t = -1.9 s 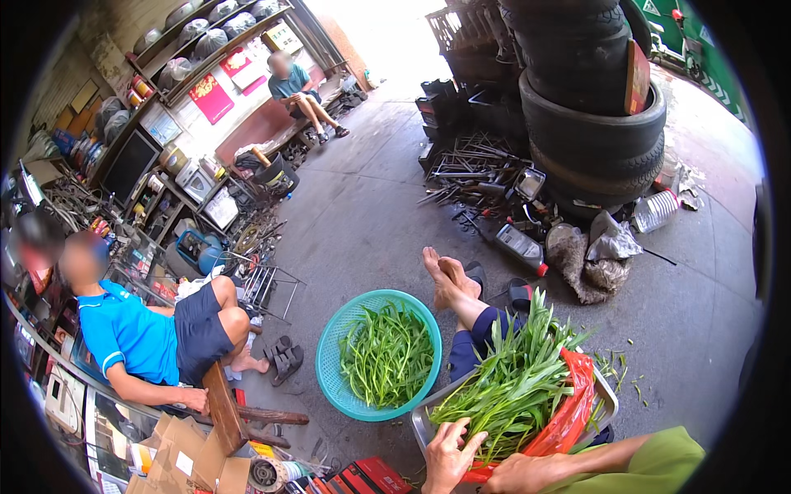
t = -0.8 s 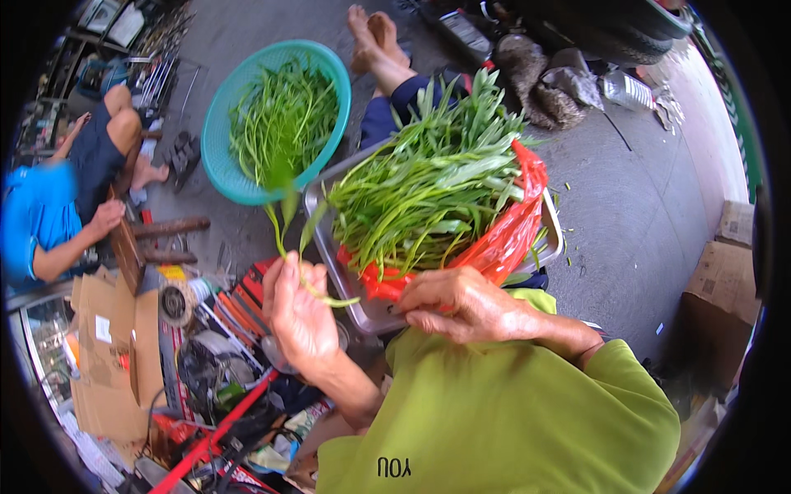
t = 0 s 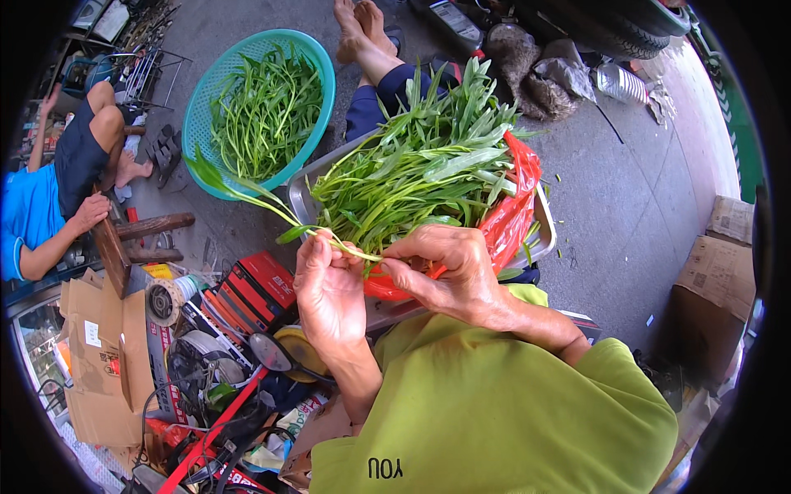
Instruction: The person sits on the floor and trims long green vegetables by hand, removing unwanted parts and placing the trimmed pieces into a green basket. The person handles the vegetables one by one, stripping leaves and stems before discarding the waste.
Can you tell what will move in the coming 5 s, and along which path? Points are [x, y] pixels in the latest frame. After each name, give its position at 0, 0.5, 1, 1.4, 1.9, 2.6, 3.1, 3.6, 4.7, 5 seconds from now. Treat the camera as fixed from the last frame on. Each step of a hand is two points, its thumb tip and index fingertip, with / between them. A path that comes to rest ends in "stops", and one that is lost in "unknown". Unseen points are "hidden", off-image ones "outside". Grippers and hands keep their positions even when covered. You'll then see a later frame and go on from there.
thin water spinach stalk: [294, 222] [305, 227] [189, 146] hidden hidden hidden hidden hidden hidden hidden
thick leafy water spinach stalk: hidden hidden hidden hidden [380, 207] [295, 175] [281, 172] [252, 218] [217, 196] [183, 116]
left hand: [310, 244]/[319, 234] [340, 259]/[342, 245] [218, 177]/[205, 172] [379, 218]/[377, 204] [344, 255]/[329, 237] [289, 202]/[299, 188] [300, 195]/[305, 173] [288, 237]/[283, 205] [207, 204]/[217, 181] [187, 129]/[190, 128]
right hand: [395, 268]/[394, 254] [412, 253]/[410, 245] [605, 163]/[592, 162] [576, 187]/[578, 191] [531, 179]/[537, 175] [444, 229]/[445, 199] [429, 191]/[425, 196] [390, 228]/[394, 217] [600, 152]/[600, 148] [560, 191]/[566, 185]

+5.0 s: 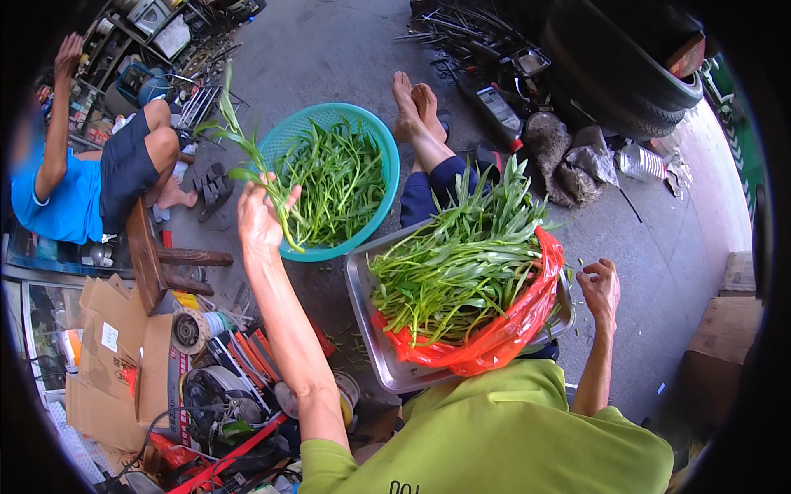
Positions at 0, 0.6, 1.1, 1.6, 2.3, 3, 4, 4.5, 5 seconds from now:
thick leafy water spinach stalk: [257, 163] [313, 177] [391, 188] [417, 195] [418, 197] [404, 206] [399, 224] [360, 233] [273, 286]
left hand: [260, 176]/[263, 176] [312, 191]/[323, 174] [391, 206]/[405, 182] [404, 208]/[428, 189] [411, 208]/[427, 198] [406, 211]/[409, 213] [394, 228]/[404, 229] [362, 238]/[372, 242] [280, 296]/[294, 293]
right hand: [582, 275]/[588, 269] [502, 262]/[501, 247] [451, 288]/[449, 279] [476, 278]/[480, 272] [549, 286]/[555, 282] [569, 266]/[580, 250] [481, 294]/[486, 276] [443, 372]/[435, 362] [332, 191]/[347, 182]

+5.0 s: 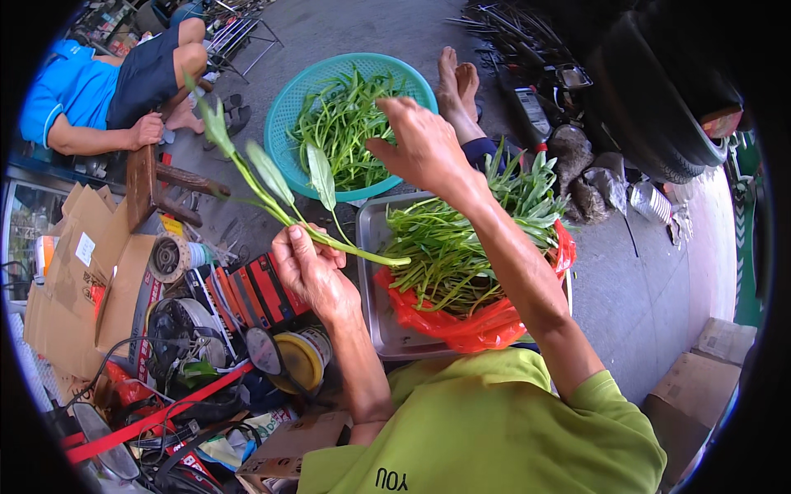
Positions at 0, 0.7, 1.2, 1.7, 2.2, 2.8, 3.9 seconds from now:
thick leafy water spinach stalk: [284, 216] [355, 192] [366, 186] [473, 213] [489, 241] [518, 249] hidden
left hand: [290, 228]/[305, 229] [366, 218]/[376, 212] [374, 225]/[391, 219] [451, 246]/[445, 237] [406, 247]/[410, 235] [470, 294]/[467, 279] [446, 290]/[445, 278]
right hand: [376, 129]/[392, 124] [440, 252]/[448, 251] [615, 242]/[606, 247] [515, 259]/[514, 235] [510, 242]/[506, 219] [487, 290]/[495, 269] [480, 326]/[479, 314]

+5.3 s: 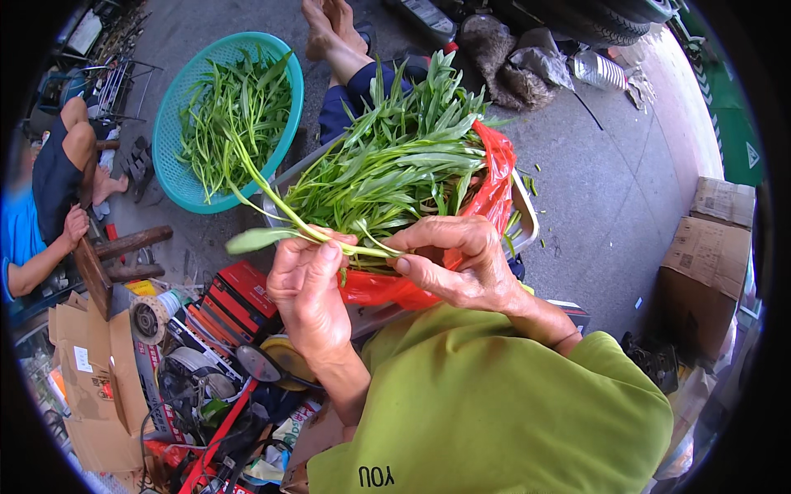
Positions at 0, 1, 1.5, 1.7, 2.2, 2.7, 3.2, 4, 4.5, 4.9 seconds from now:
long water spinach stalk: [290, 216] [195, 209] hidden hidden hidden hidden hidden hidden hidden hidden
curved water spinach sprigs: hidden hidden hidden hidden [281, 203] [290, 254] [323, 235] [367, 199] [340, 213] [326, 215]
left hand: [329, 247]/[324, 231] [243, 257]/[248, 231] [264, 185]/[259, 175] [324, 190]/[323, 171] [278, 232]/[268, 214] [260, 248]/[264, 228] [253, 236]/[272, 195] [338, 275]/[315, 232] [365, 236]/[356, 206] [345, 232]/[339, 208]
right hand: [404, 266]/[396, 252] [568, 144]/[556, 148] [526, 190]/[533, 179] [533, 172]/[540, 167] [472, 185]/[472, 174] [381, 240]/[369, 200] [397, 242]/[389, 236] [451, 183]/[445, 156] [409, 229]/[410, 208] [407, 227]/[403, 227]

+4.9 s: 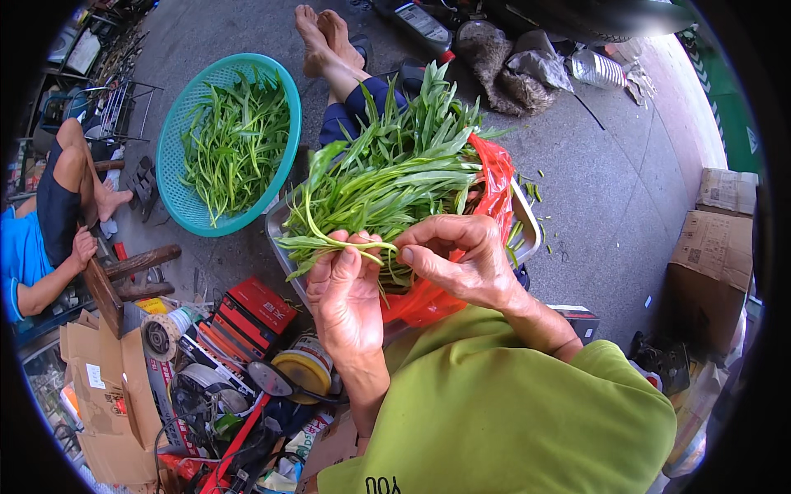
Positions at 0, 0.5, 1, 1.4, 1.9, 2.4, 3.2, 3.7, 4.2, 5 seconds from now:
curved water spinach sprigs: [328, 241] [312, 260] [292, 250] [330, 252] [335, 247] [340, 245] hidden hidden hidden hidden
small water spinach sprig: hidden hidden hidden hidden hidden hidden hidden hidden [317, 272] [245, 320]
left hand: [347, 257]/[339, 234] [330, 279]/[320, 258] [312, 254]/[303, 236] [368, 258]/[354, 242] [367, 244]/[353, 235] [377, 243]/[360, 231] [279, 187]/[272, 176] [332, 258]/[333, 237] [327, 324]/[286, 274] [216, 306]/[229, 288]
right hand: [407, 250]/[404, 249] [457, 194]/[452, 201] [544, 188]/[545, 180] [411, 257]/[405, 241] [390, 257]/[384, 239] [396, 237]/[399, 234] [553, 162]/[553, 175] [535, 177]/[533, 175] [432, 201]/[431, 173] [360, 359]/[346, 340]

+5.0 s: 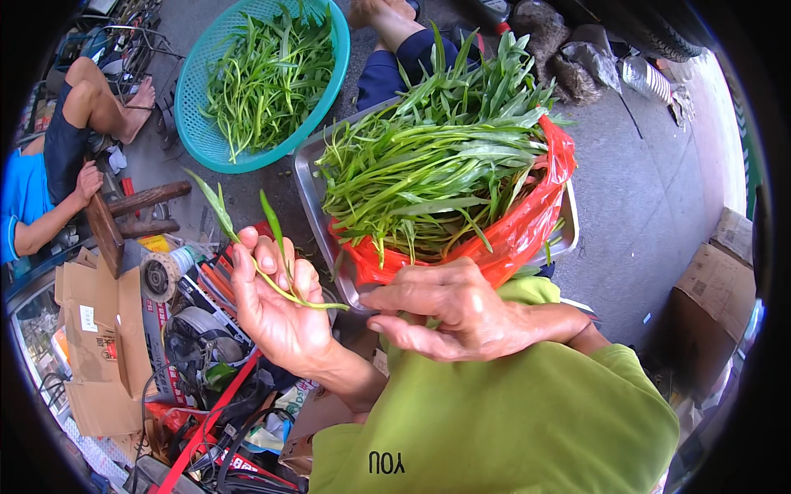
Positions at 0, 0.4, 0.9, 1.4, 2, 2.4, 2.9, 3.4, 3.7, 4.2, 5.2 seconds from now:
small water spinach sprig: [262, 272] [307, 253] [305, 228] [419, 215] [237, 308] [213, 272] [192, 277] [259, 250] [274, 215] hidden hidden
large leafy water spinach stalk: hidden hidden hidden hidden [396, 241] [261, 200] [215, 225] [212, 210] [291, 147] [252, 184] hidden
left hand: [230, 253]/[248, 233] [267, 246]/[290, 222] [344, 236]/[335, 229] [405, 242]/[403, 223] [311, 339]/[297, 316] [264, 292]/[272, 291] [252, 288]/[262, 278] [287, 220]/[283, 192] [317, 198]/[317, 168] [327, 175]/[323, 153] [383, 200]/[347, 165]
right hand: [390, 329]/[378, 306] [389, 309]/[387, 299] [578, 164]/[569, 165] [590, 167]/[595, 154] [507, 163]/[505, 139] [474, 208]/[468, 189] [356, 226]/[343, 195] [414, 241]/[404, 219] [420, 239]/[415, 227] [454, 157]/[440, 152] [387, 229]/[361, 192]

